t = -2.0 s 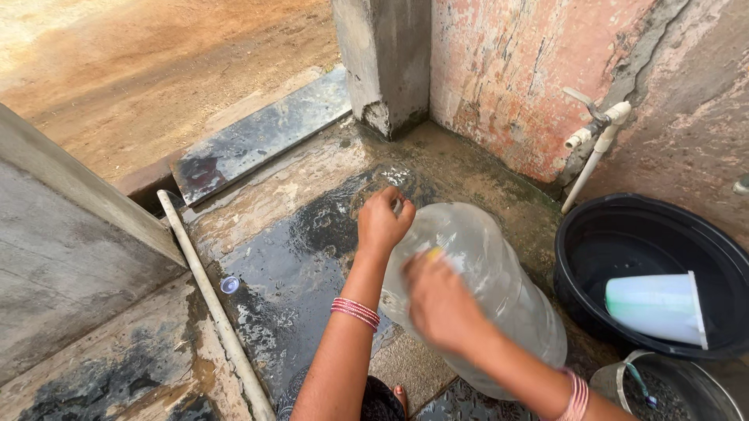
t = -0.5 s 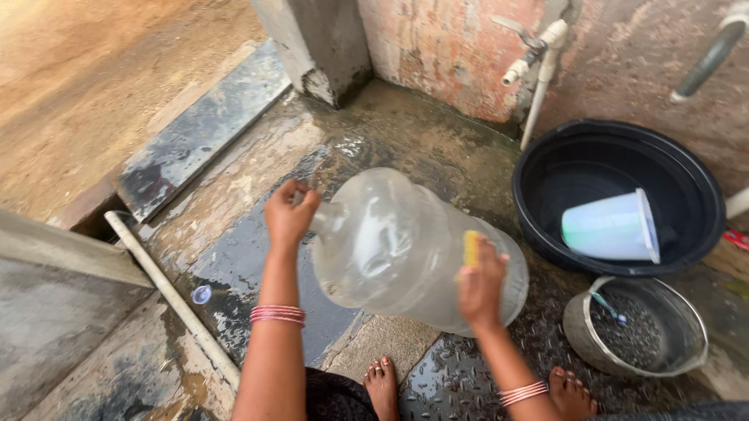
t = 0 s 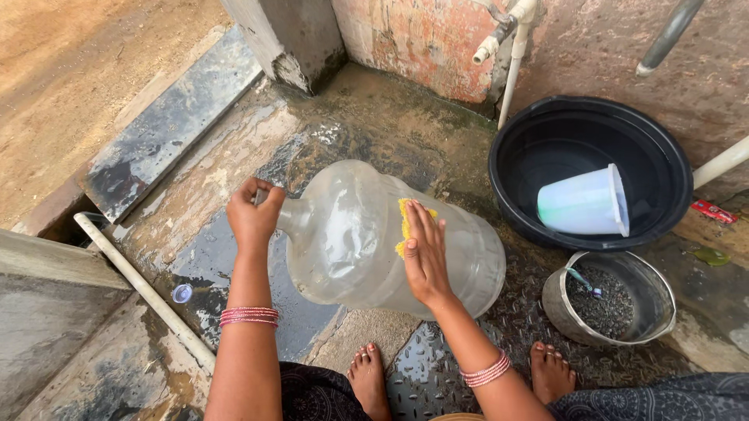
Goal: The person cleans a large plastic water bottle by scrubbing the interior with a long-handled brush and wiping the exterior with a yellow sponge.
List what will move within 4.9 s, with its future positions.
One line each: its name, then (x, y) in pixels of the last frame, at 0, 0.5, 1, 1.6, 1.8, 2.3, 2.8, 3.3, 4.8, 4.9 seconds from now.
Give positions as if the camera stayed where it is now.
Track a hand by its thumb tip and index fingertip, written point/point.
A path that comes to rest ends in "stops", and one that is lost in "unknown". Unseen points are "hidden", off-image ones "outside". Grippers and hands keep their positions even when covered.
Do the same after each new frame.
large clear plastic water bottle: (392, 243) (395, 242) (390, 237) (392, 232) (394, 240) (394, 243) (392, 242) (387, 243) (375, 240) (375, 237)
yellow sponge: (408, 227) (429, 241) (447, 252) (498, 251) (511, 251) (464, 252) (385, 210) (409, 205) (359, 189) (343, 247)
left hand: (276, 192)/(273, 193) (273, 198)/(267, 201) (270, 199)/(262, 203) (268, 195)/(256, 202) (280, 197)/(258, 201) (284, 193)/(269, 194) (286, 194)/(273, 195) (306, 191)/(287, 185) (303, 184)/(287, 178) (301, 186)/(285, 180)
right hand: (419, 245)/(419, 208) (504, 261)/(487, 260) (439, 273)/(463, 248) (506, 253)/(490, 252) (509, 247)/(497, 243) (461, 264)/(471, 245) (386, 239)/(395, 202) (413, 219)/(421, 187) (338, 236)/(337, 202) (338, 280)/(327, 248)

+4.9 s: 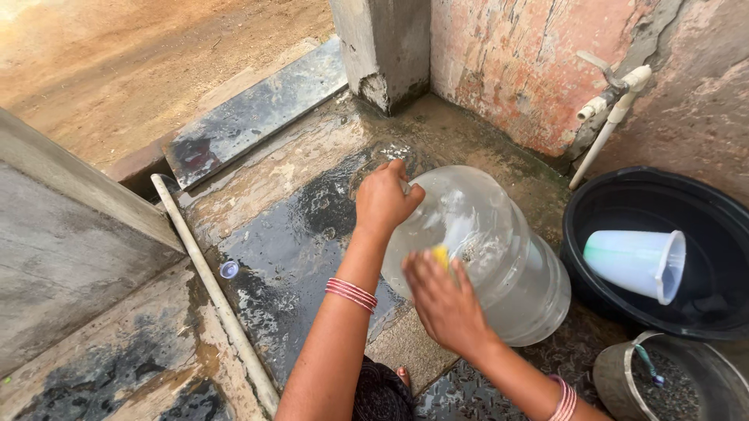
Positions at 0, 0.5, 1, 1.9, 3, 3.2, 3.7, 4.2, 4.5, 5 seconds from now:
yellow sponge: (439, 257) (505, 282) (538, 237) (571, 286) hidden hidden (540, 288) (487, 263) (491, 202) (465, 196)
left hand: (416, 189)/(401, 181) (409, 191)/(394, 185) (406, 190)/(390, 185) (391, 194)/(380, 191) (386, 195)/(372, 194) (386, 196)/(371, 195) (395, 196)/(377, 191) (409, 202)/(387, 189) (399, 195)/(379, 187) (408, 193)/(388, 180)
right hand: (426, 288)/(423, 254) (494, 297)/(516, 266) (543, 253)/(540, 228) (579, 277)/(564, 274) (572, 305)/(561, 294) (569, 309)/(548, 300) (533, 298)/(547, 283) (489, 270)/(500, 242) (493, 214)/(494, 196) (439, 225)/(444, 198)

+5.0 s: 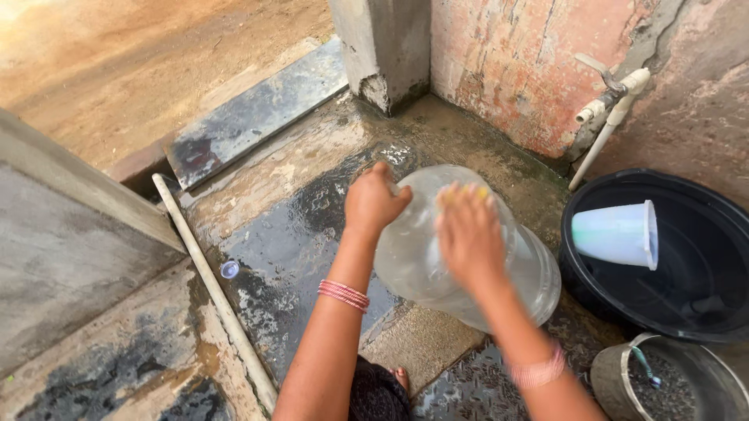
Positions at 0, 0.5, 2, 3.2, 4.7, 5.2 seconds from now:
yellow sponge: (465, 193) (405, 251) (513, 257) (565, 310) (557, 281) (506, 218)
left hand: (408, 189)/(388, 177) (408, 193)/(387, 181) (406, 193)/(385, 183) (394, 188)/(371, 182) (414, 191)/(392, 183) (412, 194)/(389, 183)
right hand: (439, 221)/(444, 195) (395, 294)/(389, 257) (505, 279)/(523, 251) (594, 302)/(557, 288) (542, 292)/(560, 273) (515, 232)/(510, 211)

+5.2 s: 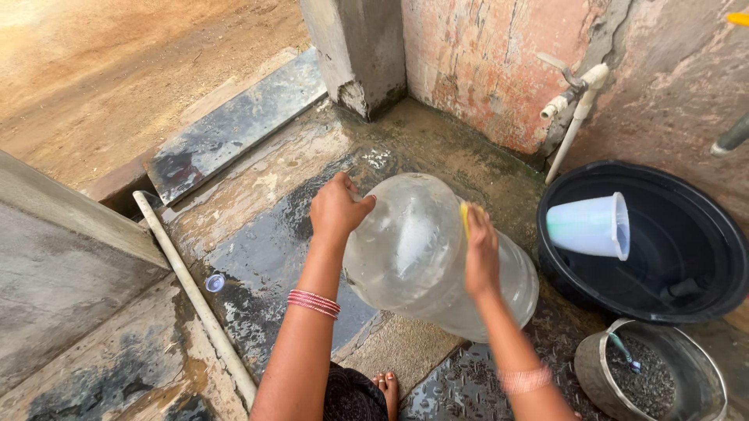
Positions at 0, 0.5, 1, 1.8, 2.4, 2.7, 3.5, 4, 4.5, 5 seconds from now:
large clear plastic water bottle: (439, 257) (438, 262) (446, 265) (454, 248) (448, 239) (442, 237) stops
yellow sponge: (466, 219) (464, 219) (429, 241) (497, 275) (492, 267) (532, 261) (520, 301) (485, 259) (504, 286) (520, 310)
left hand: (373, 200)/(349, 191) (379, 204)/(361, 193) (396, 202)/(375, 187) (398, 194)/(377, 181) (376, 196)/(356, 185) (373, 194)/(353, 185) (359, 193)/(339, 189) (375, 191)/(343, 179) stops
right hand: (473, 232)/(471, 211) (484, 229)/(473, 201) (417, 286)/(420, 243) (479, 298)/(506, 272) (486, 290)/(503, 256) (533, 268)/(533, 255) (530, 283)/(514, 279) (481, 276)/(494, 257) (528, 306)/(516, 299) (509, 313)/(522, 315)

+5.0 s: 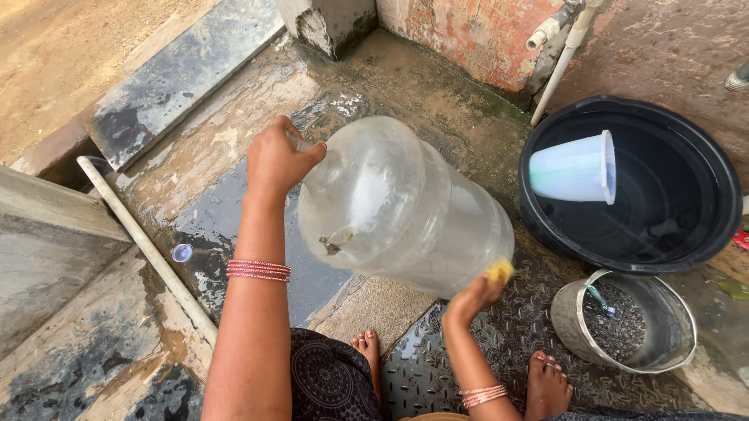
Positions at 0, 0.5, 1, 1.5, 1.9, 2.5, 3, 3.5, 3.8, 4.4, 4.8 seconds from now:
large clear plastic water bottle: (404, 208) (392, 205) (399, 195) (402, 197) (402, 197) (401, 202) (398, 206) (388, 209) (393, 213) (391, 221) (398, 241)
yellow sponge: (499, 271) (493, 208) (513, 222) (498, 216) (480, 248) (464, 237) (454, 195) (431, 171) (397, 217) (352, 185) (382, 158)
left hand: (323, 150)/(294, 138) (301, 151)/(279, 144) (300, 153)/(281, 151) (311, 153)/(291, 150) (315, 146)/(295, 145) (321, 150)/(299, 142) (312, 149)/(290, 138) (316, 152)/(291, 142) (314, 152)/(289, 146) (322, 158)/(294, 145) (353, 166)/(328, 156)
right hand: (486, 276)/(500, 276) (495, 225)/(500, 207) (537, 224)/(521, 219) (510, 227)/(501, 210) (455, 263)/(476, 240) (459, 265)/(465, 228) (463, 214)/(463, 183) (441, 193)/(439, 155) (379, 276)/(395, 215) (342, 245)/(347, 193) (377, 174)/(378, 144)

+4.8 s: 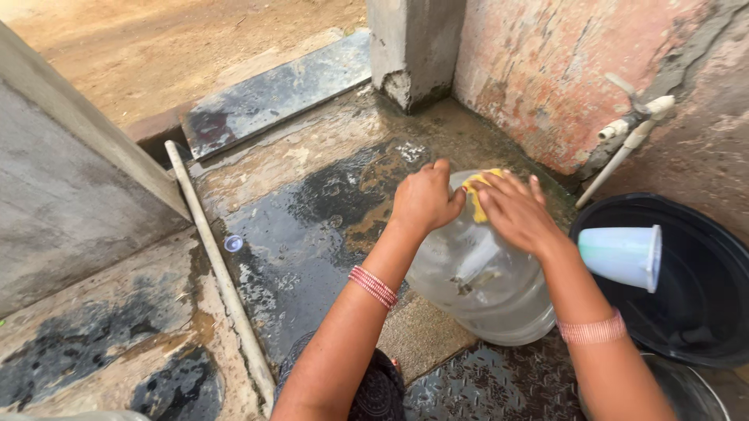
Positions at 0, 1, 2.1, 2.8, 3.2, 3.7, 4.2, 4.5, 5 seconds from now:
large clear plastic water bottle: (486, 260) (490, 252) (480, 253) (484, 238) (482, 228) (463, 253) (458, 273) (424, 258) (431, 250)
yellow sponge: (481, 191) (470, 261) (538, 259) (551, 269) (539, 277) (557, 322) (542, 300) (488, 320) (505, 245)
left hand: (462, 190)/(440, 178) (462, 175)/(449, 169) (438, 174)/(431, 170) (421, 171)/(410, 169) (424, 170)/(408, 168) (377, 181)/(354, 178) (421, 215)/(395, 202) (501, 254)/(492, 235) (495, 247)/(494, 232)
right hand: (477, 201)/(477, 179) (461, 290)/(467, 258) (552, 265)/(541, 247) (553, 277)/(545, 269) (518, 291)/(538, 275) (564, 305)/(558, 309) (511, 295)/(550, 289) (467, 332)/(501, 313) (518, 252)/(501, 246)

